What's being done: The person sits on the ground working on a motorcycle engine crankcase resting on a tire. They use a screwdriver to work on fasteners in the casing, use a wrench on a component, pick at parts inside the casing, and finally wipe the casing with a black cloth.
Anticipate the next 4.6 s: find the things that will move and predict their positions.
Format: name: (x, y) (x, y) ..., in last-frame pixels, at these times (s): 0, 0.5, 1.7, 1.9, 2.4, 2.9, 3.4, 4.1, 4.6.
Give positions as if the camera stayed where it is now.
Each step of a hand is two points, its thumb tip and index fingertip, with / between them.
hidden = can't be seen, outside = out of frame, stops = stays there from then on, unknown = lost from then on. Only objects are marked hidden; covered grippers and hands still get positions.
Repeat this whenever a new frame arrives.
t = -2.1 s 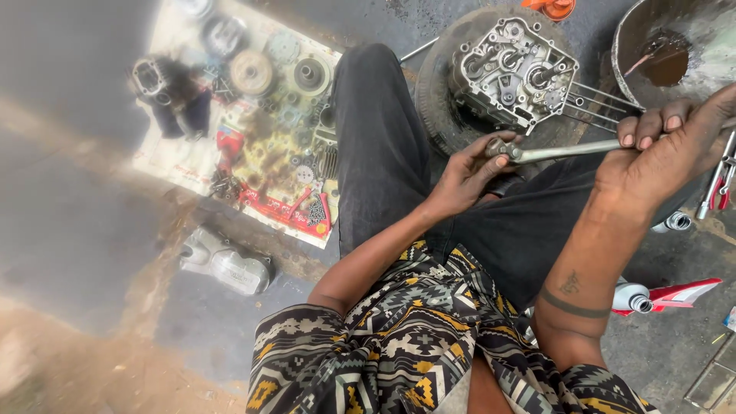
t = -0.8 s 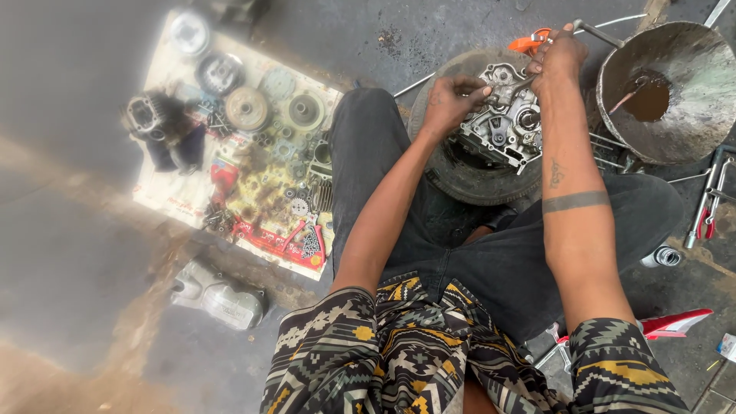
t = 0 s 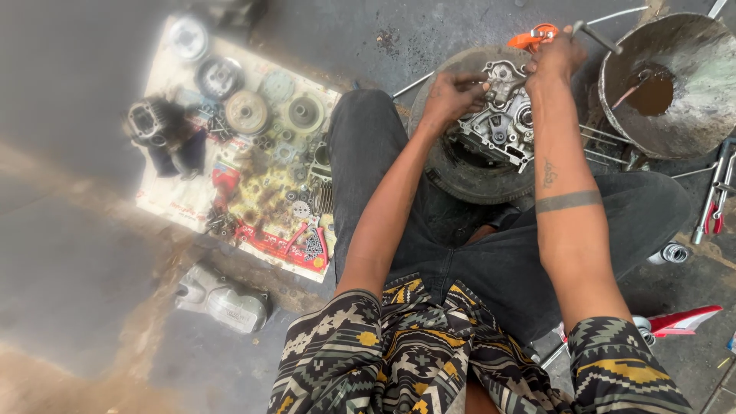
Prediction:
metal kick-start lever: (553, 48) (548, 71) (537, 41) (547, 74) (490, 42) (535, 74) (536, 64) (508, 19) (530, 18)
left hand: (487, 86)/(487, 77) (454, 104)/(435, 98) (495, 132)/(456, 101) (481, 115)/(449, 101) (476, 112)/(444, 99) (474, 109)/(443, 99) (470, 111)/(439, 98) (470, 116)/(442, 104) (465, 115)/(436, 106)
right hand: (571, 25)/(553, 31) (557, 46)/(556, 45) (508, 37)/(538, 22) (550, 47)/(557, 50) (454, 49)/(486, 13) (536, 55)/(536, 52) (536, 60)/(532, 52) (510, 13)/(491, 24) (529, 19)/(502, 32)

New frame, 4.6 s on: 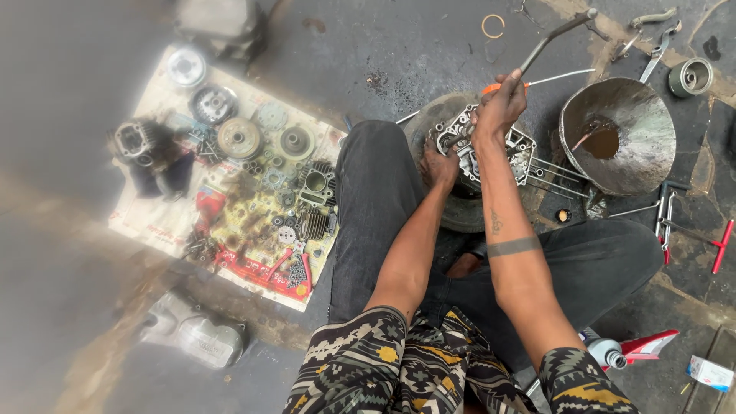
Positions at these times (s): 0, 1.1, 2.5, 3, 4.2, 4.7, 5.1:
silver engine crankcase: (481, 148) (497, 154) (483, 163) (483, 161) (481, 160) (480, 164) (484, 166)
left hand: (457, 149)/(430, 139) (477, 157)/(451, 109) (447, 189)/(438, 135) (445, 192)/(437, 137) (449, 193)/(432, 136) (437, 186)/(440, 138) (442, 196)/(432, 150)
right hand: (520, 72)/(496, 80) (495, 396)/(490, 396) (470, 155)/(486, 140) (477, 154)/(487, 152) (577, 122)/(574, 129) (545, 158)/(533, 169) (546, 147)/(551, 166)

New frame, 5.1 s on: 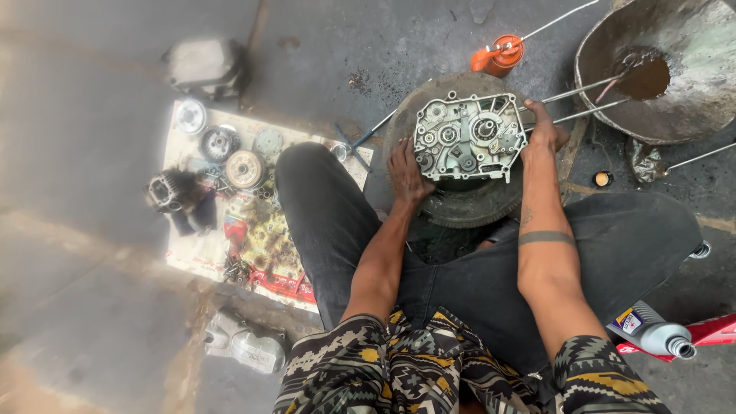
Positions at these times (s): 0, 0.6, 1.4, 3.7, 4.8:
silver engine crankcase: (469, 137) (472, 138) hidden hidden (534, 141)
left hand: (434, 178)/(410, 135) (423, 175)/(397, 135) (413, 329)/(410, 326) (282, 232)/(272, 234) (517, 155)/(517, 149)
right hand: (529, 100)/(547, 117) (548, 101)/(583, 108) (408, 260)/(409, 255) (516, 97)/(518, 98) (533, 162)/(531, 142)

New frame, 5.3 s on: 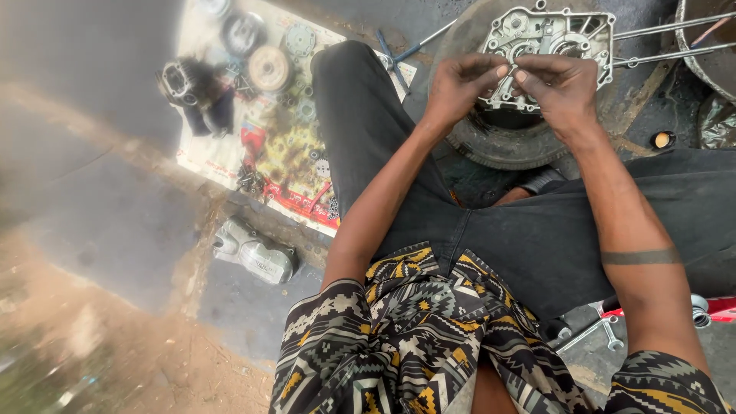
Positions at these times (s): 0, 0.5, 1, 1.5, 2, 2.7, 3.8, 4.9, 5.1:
silver engine crankcase: (547, 55) (547, 55) (547, 55) (547, 55) (565, 72) (572, 64) (550, 67) stops
small metal spring: (512, 69) (499, 74) (501, 78) (503, 80) (503, 95) (502, 92) (501, 82) (499, 87) (500, 88)
left hand: (506, 72)/(508, 64) (494, 75)/(492, 70) (497, 77)/(498, 73) (495, 83)/(496, 78) (495, 90)/(477, 72) (496, 101)/(484, 77) (488, 82)/(494, 76) (488, 91)/(489, 84) (489, 91)/(490, 83)
right hand: (517, 76)/(516, 61) (505, 79)/(501, 67) (507, 84)/(501, 72) (510, 89)/(507, 68) (512, 90)/(519, 92) (510, 87)/(520, 92) (505, 85)/(504, 79) (506, 86)/(512, 85) (509, 86)/(513, 87)

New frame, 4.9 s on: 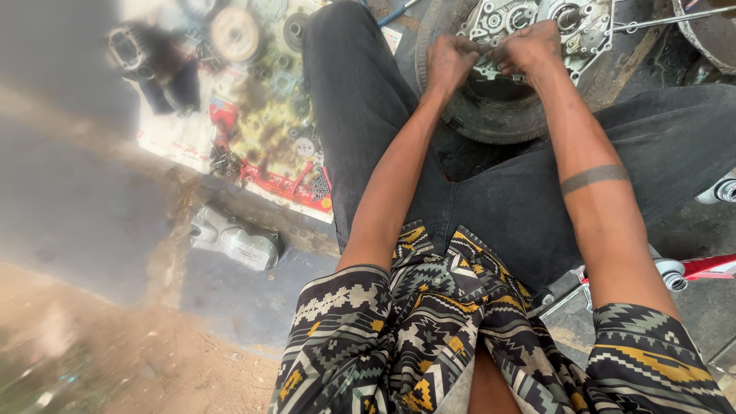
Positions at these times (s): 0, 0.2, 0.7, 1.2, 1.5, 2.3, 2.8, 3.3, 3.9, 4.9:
silver engine crankcase: (539, 29) (539, 31) (544, 37) (546, 24) (547, 22) (543, 22) (534, 49) (539, 32) (531, 32) (529, 34)
orange-handled screwdriver: (443, 171) (443, 171) (443, 171) (443, 171) (443, 171) (443, 171) (443, 171) (451, 184) (546, 118) (506, 121)
left hand: (474, 56)/(475, 47) (475, 56)/(476, 47) (476, 60)/(481, 53) (486, 53)/(467, 42) (484, 50)/(453, 28) (479, 51)/(454, 24) (475, 67)/(459, 41) (473, 62)/(453, 34) (465, 59)/(450, 29) (468, 58)/(446, 30)
right hand: (493, 50)/(501, 48) (496, 50)/(501, 50) (492, 52)/(501, 54) (493, 46)/(504, 50) (492, 45)/(503, 50) (487, 45)/(502, 52) (442, 160)/(449, 161) (429, 162)/(430, 160) (546, 134)/(546, 107) (506, 141)/(512, 120)

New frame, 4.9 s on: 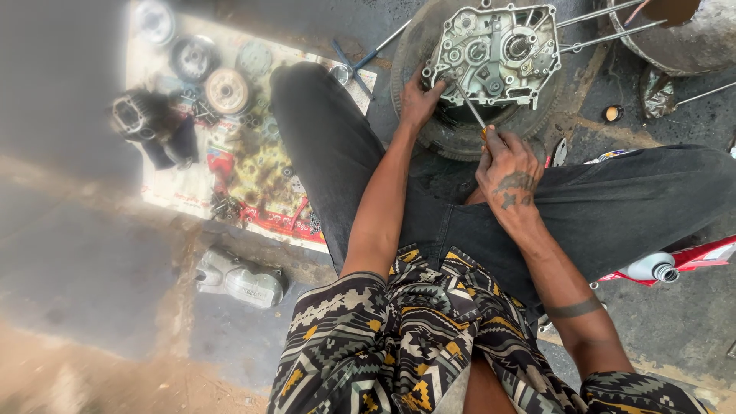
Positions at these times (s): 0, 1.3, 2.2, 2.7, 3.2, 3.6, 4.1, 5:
left hand: (444, 81)/(422, 60) (445, 83)/(424, 62) (444, 85)/(422, 63) (444, 87)/(421, 65) (457, 97)/(425, 65) (458, 97)/(425, 66) (456, 95)/(424, 67) (449, 95)/(426, 65)
right hand: (488, 146)/(489, 127) (482, 152)/(485, 132) (480, 156)/(484, 133) (481, 154)/(485, 132) (482, 152)/(486, 134) (487, 152)/(488, 132) (488, 152)/(486, 131) (490, 165)/(486, 134)

